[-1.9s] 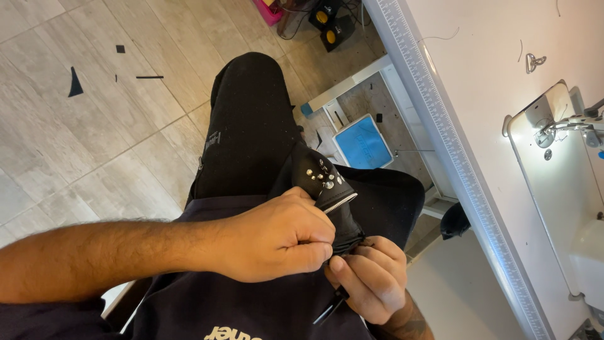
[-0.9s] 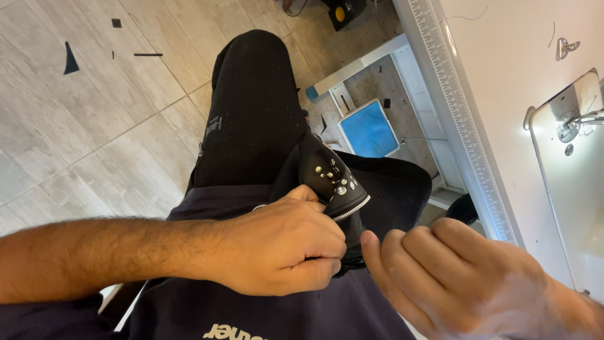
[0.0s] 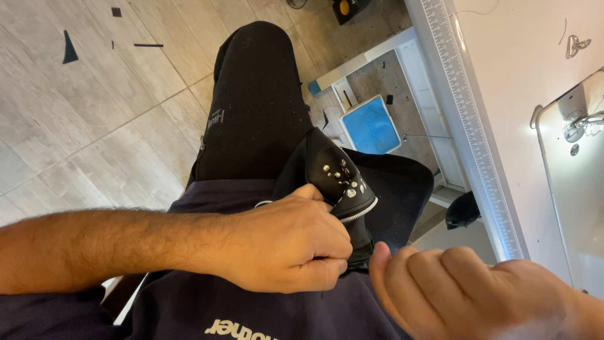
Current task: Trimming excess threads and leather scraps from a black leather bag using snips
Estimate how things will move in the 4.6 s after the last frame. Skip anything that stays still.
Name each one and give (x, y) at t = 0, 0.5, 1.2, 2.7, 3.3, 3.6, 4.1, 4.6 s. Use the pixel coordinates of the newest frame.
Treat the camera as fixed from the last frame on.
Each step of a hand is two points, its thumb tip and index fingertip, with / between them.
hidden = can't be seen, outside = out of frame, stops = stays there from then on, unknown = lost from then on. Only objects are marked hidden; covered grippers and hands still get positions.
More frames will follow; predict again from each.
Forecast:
black studded leather bag: (335, 190) (334, 188) (330, 185) (379, 181) (328, 128) (304, 125) (323, 146) (313, 149)
black thread snips: hidden hidden hidden (445, 265) (443, 263) (382, 230) (374, 253) (363, 240)
left hand: (341, 266)/(300, 265) (337, 265)/(303, 267) (338, 259)/(297, 259) (394, 237)/(356, 255) (405, 297)/(358, 258) (343, 258)/(330, 240) (318, 252)/(322, 219) (331, 225)/(335, 231)
right hand: (394, 257)/(390, 254) (380, 252)/(378, 249) (397, 230)/(425, 247) (417, 254)/(406, 246) (390, 252)/(400, 234) (345, 213)/(348, 218) (343, 246)/(341, 247) (338, 232)/(334, 232)

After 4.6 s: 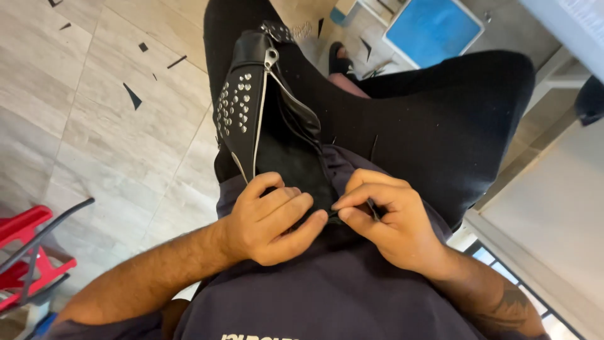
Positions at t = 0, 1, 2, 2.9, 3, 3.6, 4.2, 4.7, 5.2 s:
black studded leather bag: (266, 127) (284, 127) (289, 133) (290, 134) (291, 133) (285, 131) (288, 125) stops
black thread snips: (374, 210) (370, 229) (362, 226) (368, 219) (369, 219) (391, 213) (382, 191) (372, 197) (371, 192)
left hand: (313, 211)/(317, 218) (312, 224)/(322, 230) (327, 232)/(333, 234) (325, 230)/(329, 236) (323, 230)/(328, 235) (316, 218)/(318, 225) (330, 211)/(343, 211) (324, 217)/(337, 217) (324, 206)/(330, 216)
right hand: (339, 208)/(333, 211) (365, 238)/(367, 225) (358, 237)/(376, 231) (357, 228)/(380, 235) (358, 228)/(384, 239) (385, 224)/(391, 219) (348, 201)/(362, 198) (345, 203)/(362, 202) (338, 204)/(355, 197)

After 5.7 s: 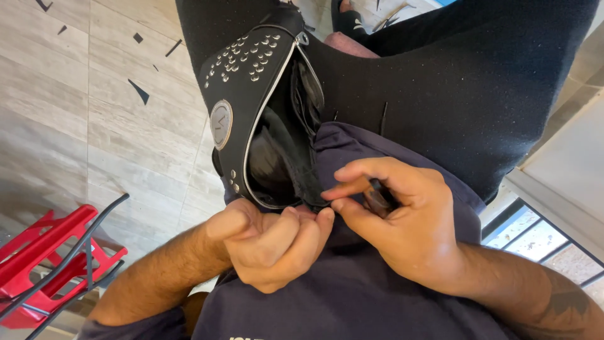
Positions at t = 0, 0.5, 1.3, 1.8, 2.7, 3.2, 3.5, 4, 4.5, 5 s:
black studded leather bag: (264, 115) (263, 112) (266, 118) (261, 122) (243, 129) (242, 128) (239, 130) (238, 128) stops
black thread snips: (379, 195) (381, 177) (374, 181) (382, 184) (341, 229) (325, 228) (322, 228) (319, 227) (317, 229) (317, 234)
left hand: (302, 211)/(328, 215) (309, 209)/(324, 217) (304, 212)/(299, 237) (306, 212)/(299, 236) (307, 216)/(298, 238) (302, 223)/(304, 236) (304, 222)/(303, 236) (303, 225)/(302, 238) (297, 220)/(302, 232) (300, 227)/(302, 234)
right hand: (331, 199)/(342, 176) (331, 200)/(341, 181) (326, 208)/(334, 192) (358, 192)/(348, 175) (334, 231)/(360, 219) (327, 232)/(345, 227) (330, 228)/(340, 228) (330, 225)/(336, 227) (330, 221)/(341, 232) (331, 228)/(338, 235)

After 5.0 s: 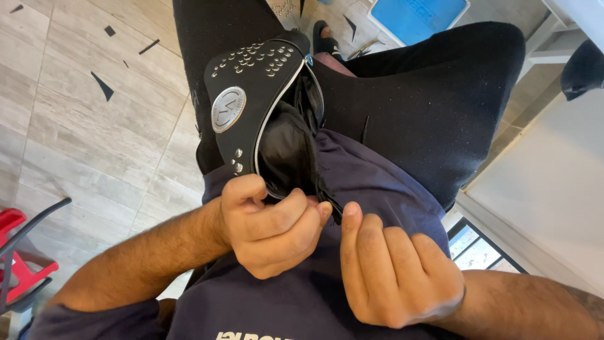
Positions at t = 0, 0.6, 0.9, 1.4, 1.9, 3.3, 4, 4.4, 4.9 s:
black studded leather bag: (264, 115) (262, 118) (260, 125) (172, 243) (214, 184) (205, 220) (188, 213) (175, 233) (144, 248)
black thread snips: (338, 212) (353, 213) (366, 200) (302, 167) (307, 218) (318, 277) (289, 272) (288, 286) (275, 323)
left hand: (320, 208)/(318, 217) (321, 203)/(311, 219) (312, 219)/(298, 234) outside/(194, 309) (244, 288)/(249, 208) (230, 268)/(263, 198) (216, 256)/(239, 177) outside/(249, 175) (87, 337)/(183, 294)
right hand: (352, 206)/(355, 214) (350, 229)/(370, 203) (323, 226)/(361, 200) (233, 222)/(292, 195) (260, 247)/(297, 235) (258, 256)/(281, 248) (247, 235)/(254, 229) (244, 238)/(248, 229) (241, 262)/(257, 251)

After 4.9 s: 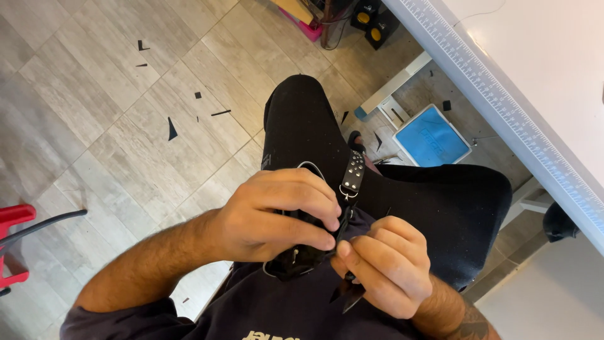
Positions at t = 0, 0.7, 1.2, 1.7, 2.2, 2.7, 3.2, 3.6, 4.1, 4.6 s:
black studded leather bag: (304, 219) (308, 193) (311, 196) (316, 195) (329, 208) (343, 225) (353, 223) stops
black thread snips: (349, 292) (361, 300) (385, 298) (406, 296) (425, 294) (408, 326) (400, 335) (405, 328) stops
left hand: (315, 232)/(329, 242) (334, 257)/(327, 260) (345, 266)/(329, 267) (337, 265)/(337, 269) (365, 275)/(358, 284) (379, 309)/(373, 310) (383, 304)/(369, 314) (380, 316)/(374, 318) (384, 324)/(375, 318) (378, 328)/(375, 327)
right hand: (337, 249)/(345, 246) (345, 251)/(351, 253) (345, 280)/(354, 279) (348, 281)/(355, 281) (408, 306)/(430, 285) (403, 337)/(421, 314) outside (402, 338)/(428, 328) (401, 337)/(429, 331) (399, 333)/(431, 337)

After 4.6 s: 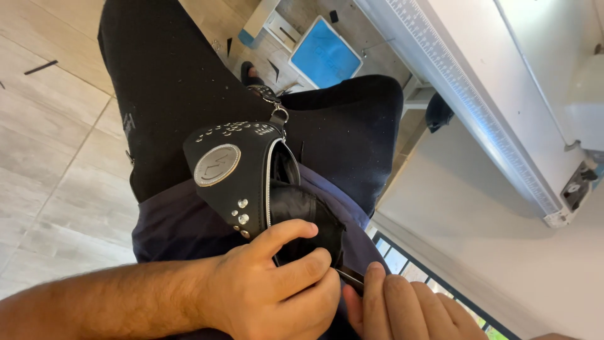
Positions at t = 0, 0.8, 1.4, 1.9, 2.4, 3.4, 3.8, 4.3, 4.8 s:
black studded leather bag: (261, 187) (263, 180) (263, 177) (261, 175) (269, 173) (288, 159) (301, 156) (307, 163) (294, 177)
black thread snips: (351, 278) (355, 272) (344, 265) (355, 248) (364, 236) (352, 235) (363, 229) (381, 242) (373, 267)
left hand: (326, 303)/(321, 295) (323, 281)/(317, 276) (328, 289)/(322, 275) (320, 263)/(319, 255) (322, 250)/(323, 240) (313, 240)/(321, 228) (335, 253)/(342, 214) (341, 247)/(322, 233) (326, 225)/(326, 232)
right hand: (346, 287)/(375, 272) (351, 286)/(380, 267) (361, 260)/(366, 263) unknown

